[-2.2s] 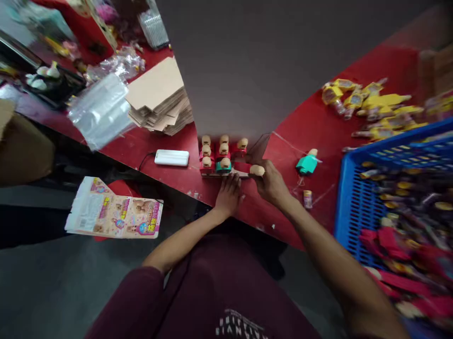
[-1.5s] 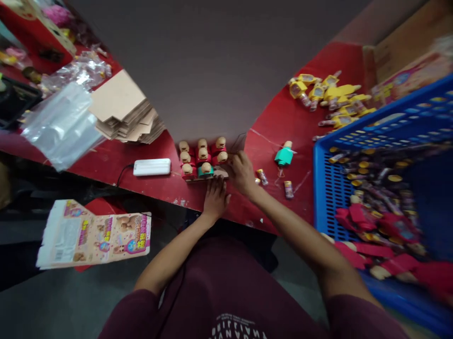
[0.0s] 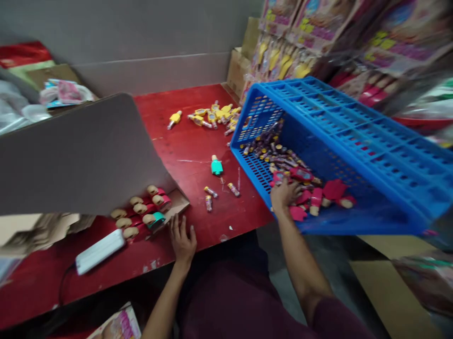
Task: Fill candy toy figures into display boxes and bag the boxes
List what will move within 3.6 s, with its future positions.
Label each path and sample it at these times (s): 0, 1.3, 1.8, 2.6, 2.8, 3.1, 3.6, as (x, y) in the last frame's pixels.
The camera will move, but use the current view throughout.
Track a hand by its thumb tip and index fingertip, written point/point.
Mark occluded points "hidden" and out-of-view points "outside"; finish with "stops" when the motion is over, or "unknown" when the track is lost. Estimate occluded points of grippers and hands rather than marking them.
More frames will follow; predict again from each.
printed cardboard display box: (147, 209) (156, 207) (156, 207) (156, 207) (156, 207) (157, 209) (163, 205)
red candy toy figure: (282, 180) (187, 247) (192, 247) (192, 251) (197, 256) (186, 209) (175, 219)
small candy tube with yellow cap: hidden (212, 243) (219, 246) (205, 266) (208, 279) (171, 220) hidden
left hand: (191, 228)/(186, 218) (189, 241)/(185, 237) (197, 241)/(191, 235) (199, 249)/(197, 233) (204, 246)/(197, 225) (181, 237)/(174, 226) (185, 234)/(177, 222)
right hand: (279, 184)/(284, 177) (208, 251)/(208, 241) (212, 252)/(213, 244) (202, 261)/(199, 253) (200, 260)/(194, 240) (187, 216)/(189, 211) (176, 221)/(176, 216)

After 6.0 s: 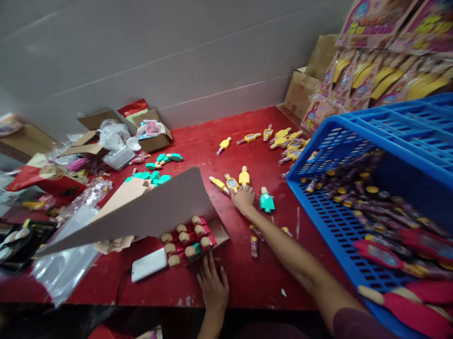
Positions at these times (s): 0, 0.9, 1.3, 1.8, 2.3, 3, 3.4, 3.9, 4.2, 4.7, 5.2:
printed cardboard display box: (195, 239) (187, 250) (192, 243) (194, 242) (196, 241) (193, 245) (193, 243) (191, 240) (193, 241) stops
yellow candy toy figure: (244, 177) (252, 290) (237, 247) (215, 226) (218, 225) (216, 227) (214, 226) (212, 222) stops
yellow candy toy figure: (232, 184) (230, 194) (230, 194) (230, 194) (230, 194) (230, 194) (230, 194) (230, 194) (225, 191) (248, 241) (225, 238)
left hand: (216, 268)/(208, 252) (248, 287)/(243, 268) (243, 266)/(231, 244) (242, 268)/(231, 246) (242, 268)/(231, 246) (241, 267)/(230, 245) (241, 268)/(231, 246) (240, 267)/(231, 246) (241, 268)/(231, 247) (239, 269)/(231, 248) (241, 271)/(234, 250)
right hand: (231, 189)/(238, 189) (255, 316)/(250, 292) (235, 257)/(235, 246) (219, 233)/(219, 232) (222, 230)/(218, 226) (223, 231)/(218, 225) (220, 233)/(215, 223) (214, 224)/(208, 216) (222, 193)/(228, 184) (236, 244)/(250, 231) (220, 243)/(228, 235)

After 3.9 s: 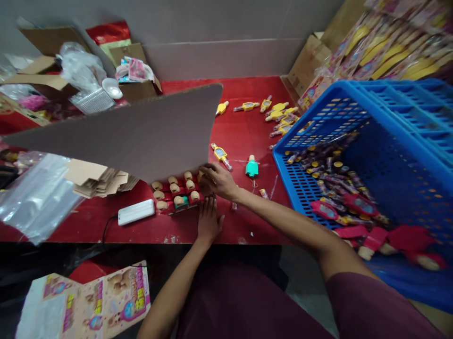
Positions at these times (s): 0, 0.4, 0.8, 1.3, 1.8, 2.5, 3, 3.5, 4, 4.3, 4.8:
printed cardboard display box: (181, 189) (184, 191) (185, 191) (186, 190) (185, 191) (189, 200) (184, 193) (190, 189) stops
yellow candy toy figure: (220, 154) (216, 152) (235, 191) (214, 190) (206, 183) stops
yellow candy toy figure: (222, 108) (222, 108) hidden hidden hidden (224, 102) (233, 134) (223, 204) (208, 204) (205, 203) (205, 202)
right hand: (206, 176)/(200, 169) (214, 154)/(221, 145) (224, 192)/(238, 183) (208, 193)/(217, 187) (214, 193)/(207, 181) (211, 113)/(213, 111) (233, 144)/(232, 138) (225, 204)/(228, 195) (213, 204)/(212, 198) stops

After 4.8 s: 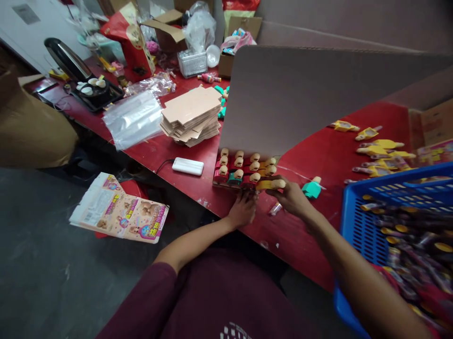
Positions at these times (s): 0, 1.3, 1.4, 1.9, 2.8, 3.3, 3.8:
printed cardboard display box: (243, 170) (251, 166) (251, 166) (246, 187) (242, 168) (240, 168) (245, 159)
left hand: (255, 212)/(259, 198) (218, 178)/(213, 158) (202, 141)/(208, 120) (223, 196)/(216, 171) (245, 200)/(246, 192) (221, 183)/(214, 169) (224, 182)/(215, 170)
right hand: (267, 189)/(268, 187) (325, 174)/(317, 153) (377, 151)/(332, 125) (251, 193)/(256, 164) (251, 178)/(255, 161) (255, 178)/(254, 157) (253, 180)/(250, 155)

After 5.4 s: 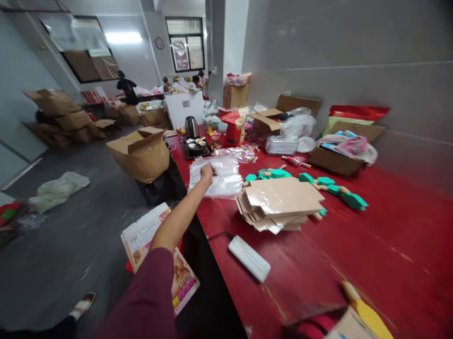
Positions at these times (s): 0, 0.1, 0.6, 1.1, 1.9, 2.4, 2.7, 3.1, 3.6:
clear plastic bag: (218, 176) (218, 177) (287, 308) outside hidden outside outside hidden outside
left hand: (215, 161)/(217, 166) (211, 163)/(216, 169) outside outside/(307, 336) unknown

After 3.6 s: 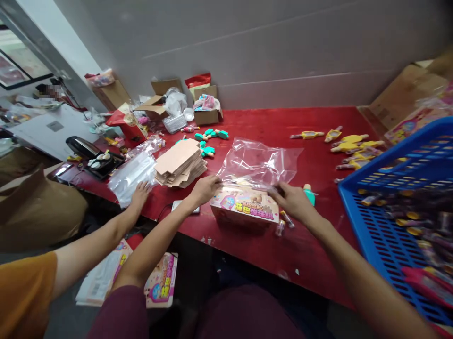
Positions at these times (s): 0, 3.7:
clear plastic bag: (256, 167) (238, 217)
left hand: (218, 184)/(221, 184) (218, 205)/(213, 198)
right hand: (269, 191)/(276, 196) (280, 212)/(282, 210)

